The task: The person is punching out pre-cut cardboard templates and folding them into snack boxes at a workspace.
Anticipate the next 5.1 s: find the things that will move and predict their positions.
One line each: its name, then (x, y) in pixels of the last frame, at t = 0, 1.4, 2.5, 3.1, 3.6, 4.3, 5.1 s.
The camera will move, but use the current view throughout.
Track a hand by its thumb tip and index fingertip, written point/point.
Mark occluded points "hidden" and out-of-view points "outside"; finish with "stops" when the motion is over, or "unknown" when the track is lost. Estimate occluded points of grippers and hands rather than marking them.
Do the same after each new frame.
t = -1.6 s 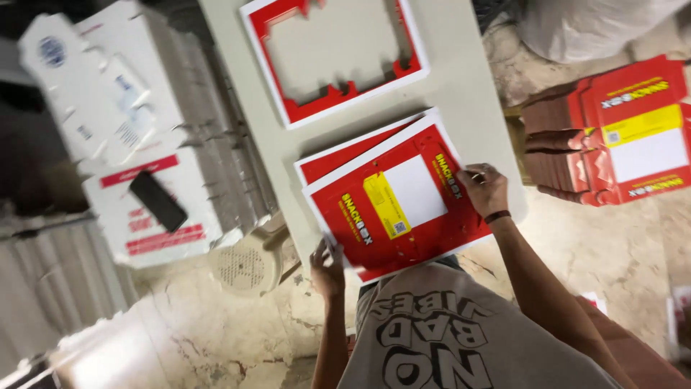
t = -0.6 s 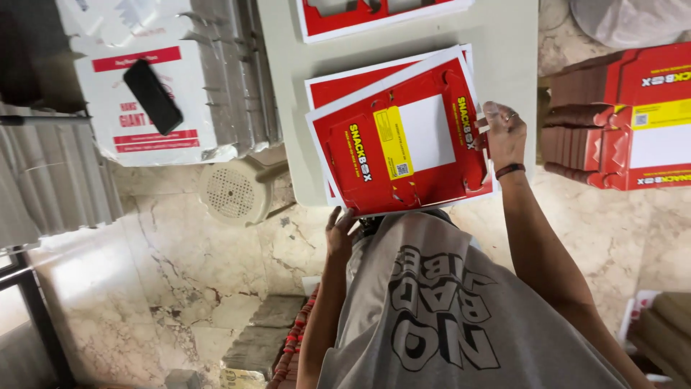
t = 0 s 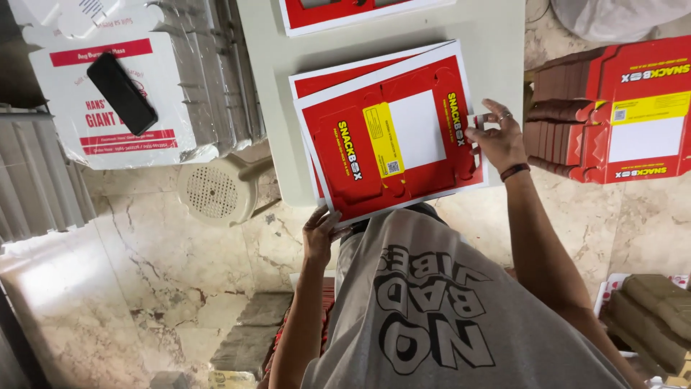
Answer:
red and white cardboard offcut frame: (393, 140) outside outside outside stops
red Snackbox die-cut box blank: (399, 136) (397, 138) (397, 138) (395, 140) (415, 133) (398, 110) (579, 115)
left hand: (338, 212)/(332, 203) outside (311, 29)/(321, 4) (352, 164)/(315, 142) (343, 137)/(339, 130) (313, 106)/(307, 65) (531, 67)/(520, 35)
right hand: (473, 130)/(488, 104) outside (420, 8)/(423, 8) (461, 145)/(463, 137) (477, 165)/(488, 158) (459, 134)/(480, 104) (647, 158)/(655, 153)

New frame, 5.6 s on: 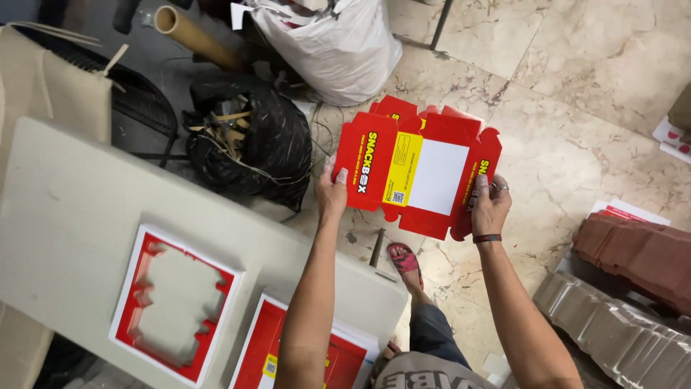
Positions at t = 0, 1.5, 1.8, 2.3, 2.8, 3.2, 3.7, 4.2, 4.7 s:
red Snackbox die-cut box blank: (419, 174) (425, 168) (423, 165) (422, 159) stops
red and white cardboard offcut frame: (302, 354) (302, 354) (302, 354) (302, 359) (305, 357) (300, 362) (299, 366) (293, 377) (305, 356)
red Snackbox die-cut box blank: (283, 365) (283, 365) (283, 365) (299, 370) (298, 371) (291, 378) (290, 381) outside (297, 373)
left hand: (346, 170)/(336, 156) (390, 183)/(365, 197) (381, 174)/(361, 174) outside outside outside outside outside outside
right hand: (480, 172)/(484, 171) (410, 99)/(423, 101) (392, 105)/(399, 102) (359, 334)/(362, 322) (361, 325)/(367, 313) (352, 336)/(363, 319) (351, 334)/(361, 317) (323, 382)/(335, 355) (351, 360)/(356, 336)

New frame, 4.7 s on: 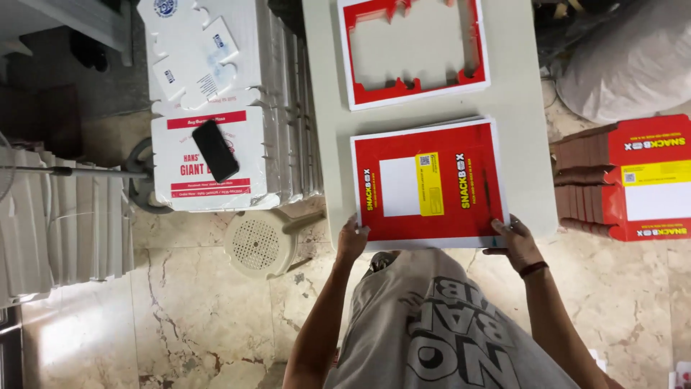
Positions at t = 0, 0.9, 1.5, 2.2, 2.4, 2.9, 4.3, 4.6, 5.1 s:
red and white cardboard offcut frame: (428, 185) (418, 214) (435, 196) (437, 179) (420, 205) (422, 202) (429, 205) (430, 202) (431, 195)
red Snackbox die-cut box blank: (423, 185) (416, 216) (434, 197) (430, 174) (419, 204) (418, 202) (427, 203) stops
left hand: (371, 225)/(359, 211) (372, 256)/(370, 253) (327, 188)/(345, 193) (351, 225)/(335, 213) (366, 249)/(355, 231) (468, 240)/(468, 195) (449, 229)/(481, 194) (451, 212)/(479, 193) (438, 224)/(474, 207)
right hand: (492, 219)/(495, 214) (488, 248)/(487, 253) (557, 173)/(526, 183) (537, 226)/(539, 188) (494, 248)/(494, 240) (482, 243)/(477, 236) (479, 175)/(486, 188) (460, 149)/(465, 172) (560, 211)/(547, 222)

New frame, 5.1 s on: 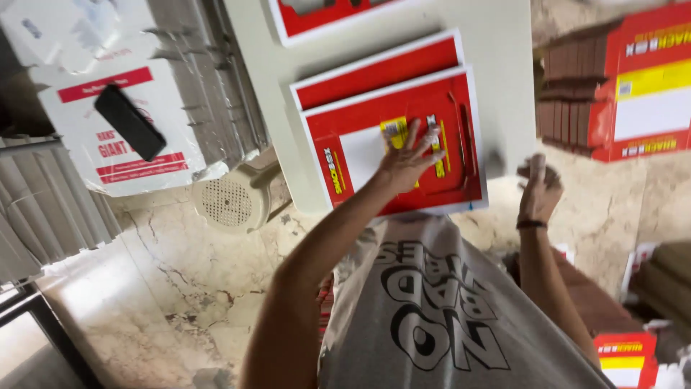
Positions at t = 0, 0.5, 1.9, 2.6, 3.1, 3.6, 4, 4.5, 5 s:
red and white cardboard offcut frame: (393, 145) (412, 147) (418, 138) (419, 145) (418, 154) (422, 152) (425, 158) (426, 151) (369, 171)
red Snackbox die-cut box blank: (391, 151) (403, 149) (409, 140) (411, 147) (411, 151) (415, 150) (410, 151) (414, 152) (371, 175)
left hand: (403, 178)/(441, 155) (421, 192)/(455, 163) (406, 192)/(431, 156) (374, 208)/(396, 171) (373, 209)/(394, 166) (366, 192)/(388, 148) (357, 183)/(384, 136) (351, 155)/(338, 123) (373, 229)/(376, 229)
right hand: (533, 155)/(520, 165) (446, 192)/(447, 190) (416, 204)/(426, 203) (380, 214)/(393, 236) (388, 212)/(384, 223) (391, 218)/(383, 220) (349, 229)/(350, 224) (401, 210)/(402, 211) (424, 162)/(450, 130)

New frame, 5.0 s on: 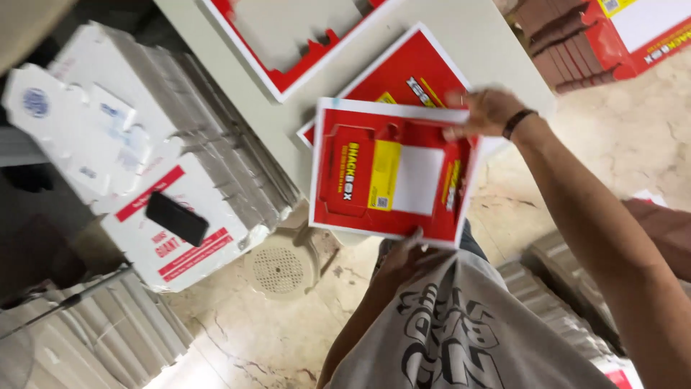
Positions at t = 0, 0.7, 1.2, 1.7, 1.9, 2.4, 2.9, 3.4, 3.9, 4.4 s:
red and white cardboard offcut frame: (394, 173) (388, 145) (391, 140) (398, 139) (406, 142) (410, 145) (404, 139) (408, 134) (414, 140) (413, 130)
red Snackbox die-cut box blank: (397, 176) (391, 150) (394, 148) (398, 150) (406, 155) (411, 154) (408, 150) (410, 149) (417, 145) (416, 139)
left hand: (421, 228)/(425, 229) (457, 172)/(455, 124) (459, 157)/(457, 110) (460, 172)/(460, 120) (469, 171)/(466, 116) (459, 168)/(468, 114) (468, 154)/(446, 106) (465, 152)/(448, 112) (435, 181)/(436, 129) (432, 187)/(420, 137)
right hand: (443, 138)/(454, 102) (458, 154)/(486, 162) (463, 143)/(479, 159) (478, 164)/(475, 180) (487, 160)/(486, 184) (486, 160)/(486, 176) (482, 162)/(487, 179) (487, 167)/(495, 181) (447, 177)/(449, 206) (438, 181)/(444, 212)

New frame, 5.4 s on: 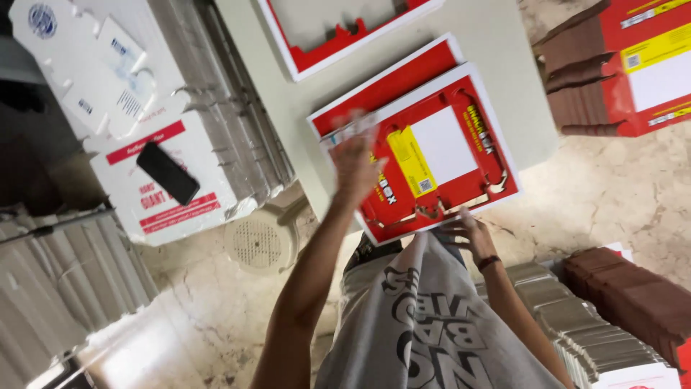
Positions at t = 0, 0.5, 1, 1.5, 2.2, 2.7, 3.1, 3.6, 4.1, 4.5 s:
red and white cardboard offcut frame: (421, 153) (421, 158) (412, 170) (352, 81) outside outside stops
red Snackbox die-cut box blank: (425, 157) (425, 158) (425, 158) (425, 158) (425, 158) (425, 158) (429, 158) (427, 155) (497, 129) (491, 146)
left hand: (384, 163)/(372, 116) (360, 159)/(352, 123) (330, 184)/(318, 155) (261, 80)/(250, 35) outside outside (391, 188)/(352, 172) (408, 197)/(374, 177) (352, 208)/(329, 191) (351, 189)/(336, 172)
right hand: (467, 206)/(455, 222) (496, 181)/(504, 165) (504, 191)/(508, 166) (451, 92)/(463, 76) outside outside (466, 146)/(488, 115) (466, 144)/(486, 121) (564, 131)/(574, 134) (547, 138)/(553, 135)

